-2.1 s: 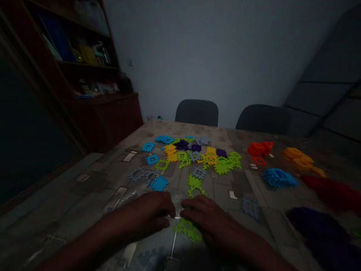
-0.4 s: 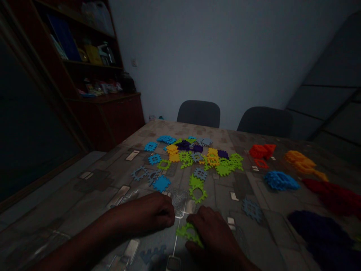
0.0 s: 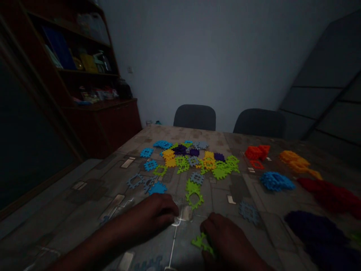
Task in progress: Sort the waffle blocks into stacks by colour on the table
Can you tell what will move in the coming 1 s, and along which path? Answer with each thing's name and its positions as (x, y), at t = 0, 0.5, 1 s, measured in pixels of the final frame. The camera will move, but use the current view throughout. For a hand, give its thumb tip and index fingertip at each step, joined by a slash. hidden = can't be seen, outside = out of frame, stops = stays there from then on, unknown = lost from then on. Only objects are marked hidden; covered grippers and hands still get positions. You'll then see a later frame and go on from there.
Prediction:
green waffle block with cut-outs: (202, 244) (228, 246) (228, 249)
green waffle block with small opening: (203, 242) (225, 243) (225, 247)
green round-hole waffle block: (195, 199) (197, 199) (204, 209)
left hand: (174, 218)/(178, 223) (195, 212)/(200, 193) (202, 212)/(205, 199)
right hand: (210, 256)/(203, 237) (233, 260)/(221, 234) (237, 256)/(225, 243)

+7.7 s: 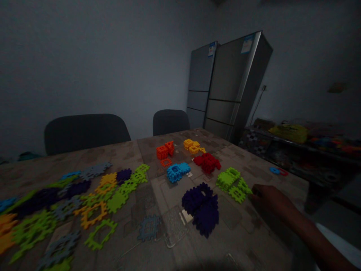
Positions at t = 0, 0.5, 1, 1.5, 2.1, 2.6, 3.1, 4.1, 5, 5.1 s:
green round-hole waffle block: (102, 234) (102, 234) (102, 234) (96, 236) (100, 257) (108, 259) outside (110, 236) outside outside
right hand: (253, 196)/(254, 199) (249, 194)/(246, 185) (202, 217)/(195, 207) (124, 255)/(94, 249) outside/(96, 244) (120, 267)/(108, 234) outside/(70, 270) (118, 239)/(111, 214) outside outside

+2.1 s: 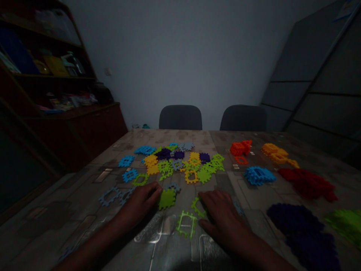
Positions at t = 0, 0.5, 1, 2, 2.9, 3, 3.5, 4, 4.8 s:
green round-hole waffle block: (199, 206) (203, 211) (188, 224) (206, 197) (188, 219) (187, 219) (186, 222) (188, 223) (189, 224)
left hand: (162, 188)/(157, 200) (181, 239)/(189, 211) (168, 203)/(174, 191) (190, 243)/(198, 220) (172, 200)/(179, 196) (173, 203)/(180, 201) (167, 195)/(174, 192) (166, 195)/(173, 193) (161, 189)/(168, 187)
right hand: (204, 221)/(197, 197) (211, 223)/(202, 195) (193, 236)/(190, 203) (213, 203)/(208, 182) (197, 229)/(189, 205) (197, 230)/(189, 207) (197, 238)/(184, 212) stops

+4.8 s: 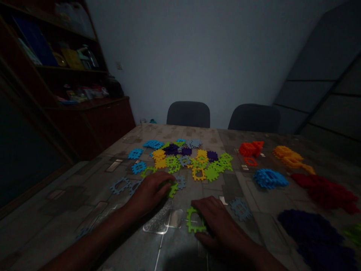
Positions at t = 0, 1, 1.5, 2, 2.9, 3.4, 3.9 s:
green round-hole waffle block: (196, 220) (209, 225) (205, 225) (209, 233) (213, 235) (217, 237) (217, 234)
green square-frame waffle block: (196, 221) (209, 227) (205, 227) (209, 235) (213, 237) (218, 239) (217, 237)
green open-frame waffle block: (148, 172) (148, 172) (148, 172) (149, 173) (187, 207) (216, 218) (216, 230)
left hand: (170, 184)/(176, 182) (167, 184)/(172, 182) (140, 161)/(142, 160) (146, 179)/(152, 170) (189, 202)/(187, 198) (198, 209)/(200, 198) (195, 222)/(202, 220)
right hand: (203, 235)/(190, 205) (210, 245)/(204, 204) (211, 244)/(198, 217) (214, 235)/(203, 216) (219, 231)/(206, 215) (223, 222)/(213, 206) (224, 227)/(212, 212)

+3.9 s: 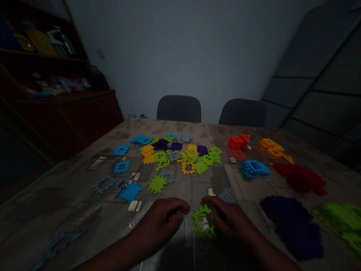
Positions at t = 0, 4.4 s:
green round-hole waffle block: (204, 224) (349, 216)
green square-frame waffle block: (204, 227) (346, 217)
green open-frame waffle block: (203, 221) (353, 213)
right hand: (210, 217)/(200, 204) outside/(346, 192)

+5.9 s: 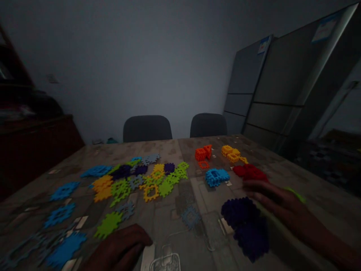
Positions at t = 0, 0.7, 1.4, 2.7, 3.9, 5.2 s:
yellow square-frame waffle block: (151, 193) (152, 195) (127, 238) (123, 247) stops
solid green waffle block: (166, 187) (159, 192) (144, 224) stops
green four-hole waffle block: hidden hidden (165, 208) (170, 238) stops
green four-hole waffle block: hidden hidden (163, 195) (164, 196) (160, 216) (173, 235)
right hand: (254, 196)/(244, 188) (173, 187)/(167, 181) (168, 221)/(168, 196) (184, 203)/(179, 207) (167, 209)/(164, 205) (180, 247)/(165, 225)

